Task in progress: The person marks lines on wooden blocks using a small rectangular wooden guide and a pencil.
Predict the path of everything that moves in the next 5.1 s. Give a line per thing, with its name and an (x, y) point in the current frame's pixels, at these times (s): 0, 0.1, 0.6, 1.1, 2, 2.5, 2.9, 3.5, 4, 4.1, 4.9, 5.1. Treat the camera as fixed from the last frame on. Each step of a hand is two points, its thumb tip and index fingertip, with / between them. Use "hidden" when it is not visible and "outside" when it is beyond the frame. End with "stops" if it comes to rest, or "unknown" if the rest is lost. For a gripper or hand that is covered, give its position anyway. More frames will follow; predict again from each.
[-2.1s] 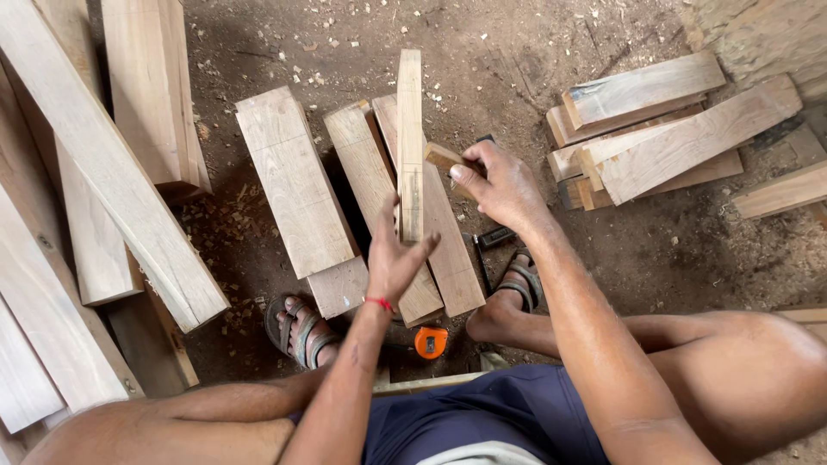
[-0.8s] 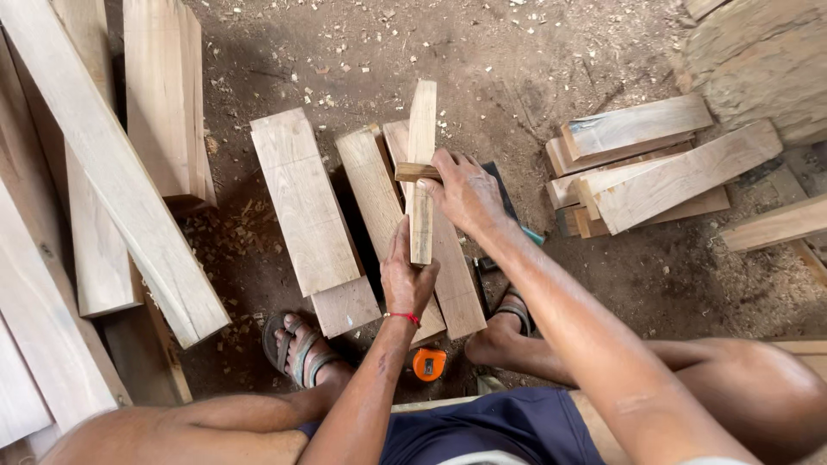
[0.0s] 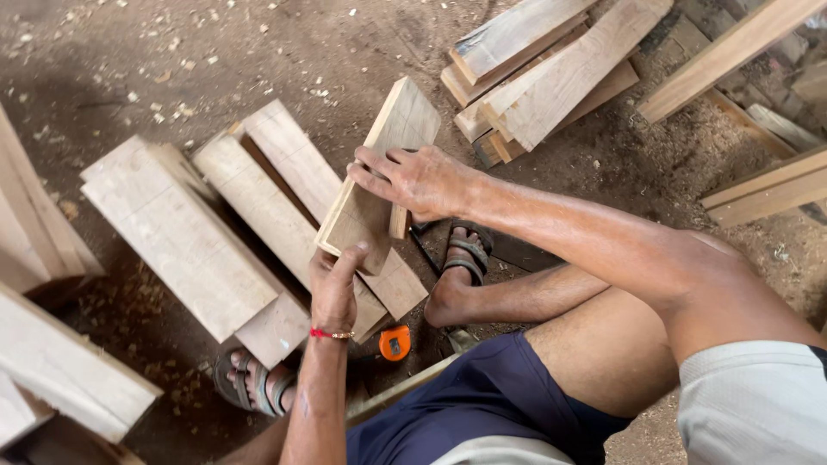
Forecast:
small wooden marking gauge: (399, 217) (411, 192) (516, 93) (444, 140) (394, 141) (424, 150) (403, 148) (368, 147) (311, 185) (313, 198) (303, 143) (334, 142)
short pale wooden block: (381, 168) (398, 141) (510, 42) (522, 29) stops
wide pale wooden block: (178, 242) (178, 242) (178, 242) (178, 242) (195, 248) (200, 233) (252, 229) (318, 222) (327, 228) (327, 228) (333, 221) (326, 211)
left hand: (360, 246)/(346, 228) (357, 237)/(333, 220) (361, 258)/(343, 230) (342, 232)/(330, 215) (188, 267)/(181, 276) (174, 268)/(193, 271) (224, 237)/(250, 234) (336, 247)/(314, 243) (354, 254)/(311, 215) (353, 255)/(310, 215) (356, 258)/(312, 216) (349, 226)/(302, 191)
right hand: (411, 201)/(352, 165) (425, 173)/(368, 140) (518, 102)/(514, 61) (449, 153)/(436, 125) (380, 151)/(383, 142) (415, 159)/(415, 152) (403, 160)/(398, 145) (377, 168)/(383, 157) (321, 194)/(335, 177) (321, 201)/(331, 182) (309, 150)/(315, 129) (338, 151)/(351, 148)

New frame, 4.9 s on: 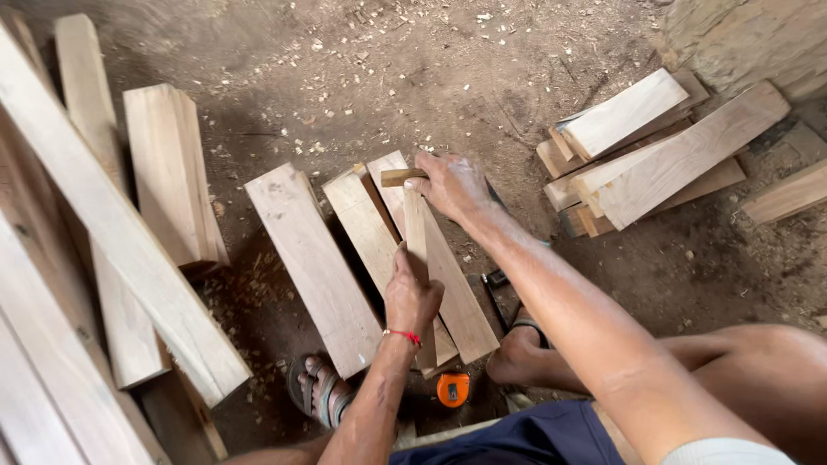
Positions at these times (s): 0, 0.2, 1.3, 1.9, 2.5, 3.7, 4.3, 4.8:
small wooden marking gauge: (404, 176) (430, 178) (396, 217) (396, 210) (461, 246) (403, 213) (397, 213) (427, 187)
wide pale wooden block: (417, 245) (411, 234) (404, 196) (404, 210) (439, 258) (412, 254) (409, 249) (415, 242)
left hand: (427, 284)/(396, 239) (426, 253)/(392, 216) (424, 287)/(393, 239) (425, 290)/(393, 245) (381, 280)/(377, 240) (431, 277)/(393, 239) (429, 274)/(390, 234) (431, 268)/(393, 231)
right hand: (408, 183)/(417, 166) (432, 187)/(442, 186) (402, 226)/(417, 213) (399, 221)/(411, 198) (466, 246)/(462, 234) (411, 225)/(423, 211) (404, 221)/(417, 206) (433, 195)/(441, 193)

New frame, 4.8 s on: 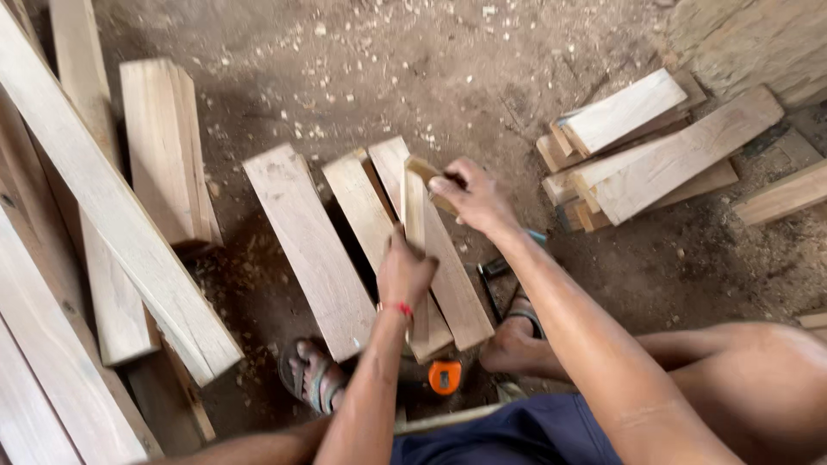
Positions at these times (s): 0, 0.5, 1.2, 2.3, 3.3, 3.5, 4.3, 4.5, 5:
small wooden marking gauge: (432, 177) (423, 212) (394, 218) (462, 253) (635, 169) (620, 178) (501, 156) (446, 184) (447, 204)
wide pale wooden block: (415, 232) (407, 186) (399, 179) (451, 198) (640, 129) (641, 109) stops
long pinkish wooden block: (311, 251) (311, 251) (311, 251) (311, 251) (311, 251) (311, 251) (295, 253) (296, 253) (276, 232)
left hand: (430, 260)/(393, 221) (443, 281)/(394, 231) (419, 271)/(386, 228) (413, 274)/(402, 250) (381, 241)/(377, 224) (366, 233)/(365, 215) (345, 261)/(259, 255) (339, 272)/(260, 257) (291, 268)/(271, 221)
right hand: (437, 186)/(445, 184) (431, 224)/(442, 220) (398, 229)/(418, 214) (473, 218)/(419, 202) (641, 179)/(648, 153) (622, 199)/(623, 166) (501, 178)/(491, 144) (434, 205)/(424, 174) (425, 212)/(423, 203)

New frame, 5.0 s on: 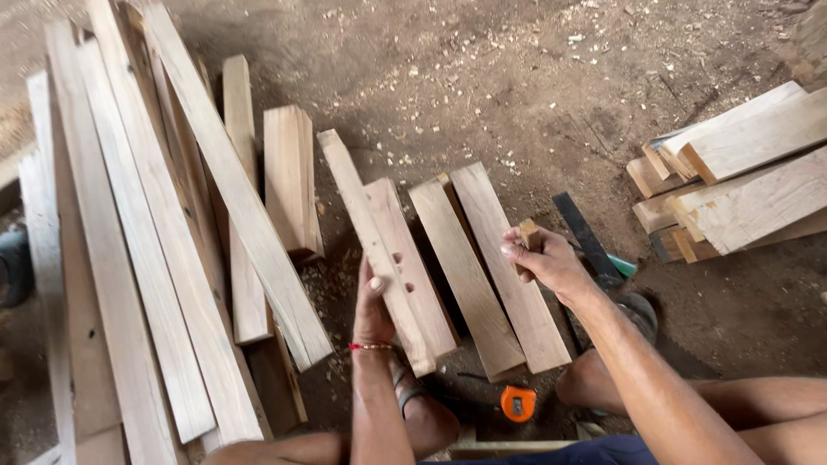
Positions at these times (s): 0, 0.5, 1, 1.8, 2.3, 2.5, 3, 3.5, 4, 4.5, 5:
small wooden marking gauge: (529, 243) (530, 259) (510, 272) (543, 271) (552, 264) (555, 249) (475, 220) (460, 189) (462, 191) (533, 234) (466, 278)
long pinkish wooden block: (376, 252) (426, 256) (467, 264) (495, 301) (500, 302) (494, 301) (490, 318) (485, 307) (487, 319) (478, 226) (466, 213)
left hand: (384, 284)/(374, 246) (413, 291)/(439, 250) (453, 311)/(467, 259) (506, 304)/(474, 256) (518, 300)/(472, 251) (510, 295)/(466, 248) (508, 283)/(463, 247) (496, 285)/(458, 245) (499, 284)/(456, 242) (502, 236)/(467, 210) (501, 314)/(466, 277)
right hand: (506, 248)/(506, 241) (504, 268)/(504, 259) (489, 282)/(485, 255) (517, 285)/(518, 262) (522, 278)/(518, 268) (530, 246)/(542, 249) (484, 227)/(490, 214) (460, 195)/(478, 187) (468, 197)/(483, 191) (536, 241)/(545, 240) (474, 287)/(490, 271)

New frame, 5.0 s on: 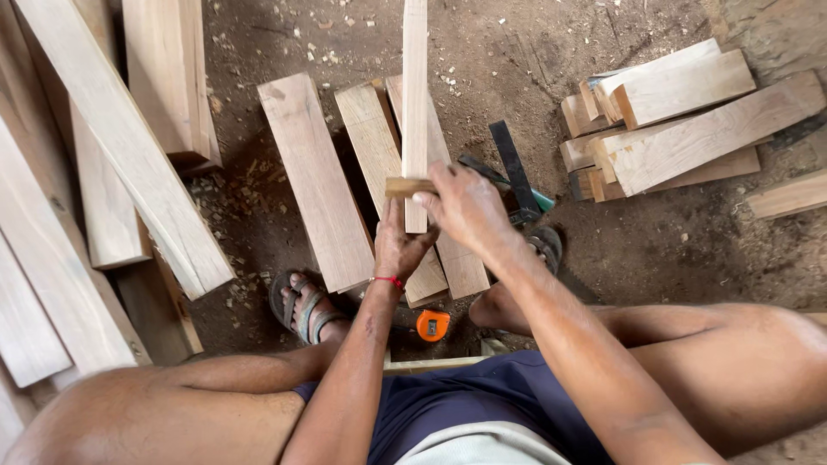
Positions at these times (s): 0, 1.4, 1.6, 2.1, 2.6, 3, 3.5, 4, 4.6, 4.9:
small wooden marking gauge: (410, 187) (478, 194) (473, 182) (466, 191) (537, 110) (437, 117) (423, 96) (420, 75) (470, 136) (441, 150)
long pinkish wooden block: (415, 110) (396, 128) (397, 140) (391, 128) (428, 170) (411, 226) (408, 219) (404, 215) (416, 137) (427, 96)
left hand: (441, 228)/(405, 188) (442, 231)/(419, 209) (434, 231)/(423, 213) (411, 204)/(408, 219) (419, 198)/(405, 191) (434, 204)/(400, 167) (426, 199)/(407, 156) (424, 201)/(407, 165) (434, 163)/(398, 131) (433, 221)/(399, 177)
right hand: (418, 197)/(435, 181) (451, 197)/(462, 200) (452, 195)/(454, 191) (467, 199)/(476, 182) (530, 133)/(542, 115) (443, 129)/(445, 115) (427, 101)/(444, 93) (426, 96)/(432, 85) (471, 144)/(475, 146) (450, 160)/(455, 157)

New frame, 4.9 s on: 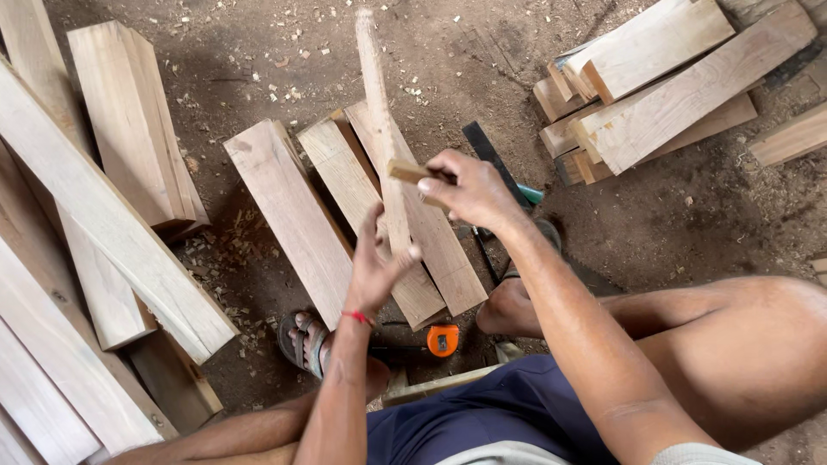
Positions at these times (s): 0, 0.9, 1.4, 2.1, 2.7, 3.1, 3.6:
small wooden marking gauge: (413, 176) (383, 229) (396, 210) (505, 179) (693, 168) (637, 167) (633, 112)
wide pale wooden block: (659, 49) (659, 49) (659, 49) (659, 49) (659, 49) (659, 49) (644, 72)
long pinkish wooden block: (384, 136) (387, 159) (394, 160) (466, 130) (657, 128) (675, 125) (675, 125)
left hand: (420, 250)/(379, 207) (418, 267)/(383, 226) (421, 277)/(388, 233) (430, 270)/(412, 208) (399, 242)/(396, 223) (399, 245)/(397, 228) (396, 242)/(367, 210)
right hand: (424, 185)/(429, 178) (388, 233)/(400, 217) (382, 230)/(414, 196) (475, 179)/(478, 177) (689, 134)/(688, 149) (625, 174)/(648, 163) (622, 122)/(649, 120)

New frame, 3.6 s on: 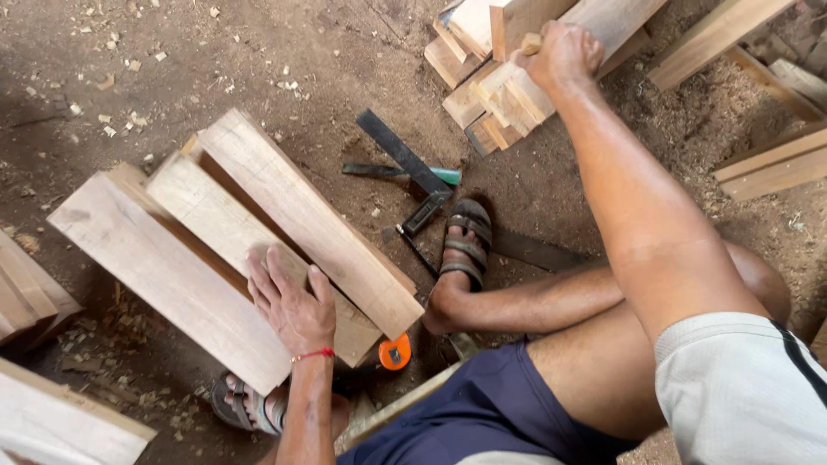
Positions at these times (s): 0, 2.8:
small wooden marking gauge: (530, 45) (466, 23)
wide pale wooden block: (523, 18) (466, 31)
left hand: (313, 270)/(268, 247) (301, 290)/(262, 272)
right hand: (520, 59)/(548, 51) (467, 35)/(474, 10)

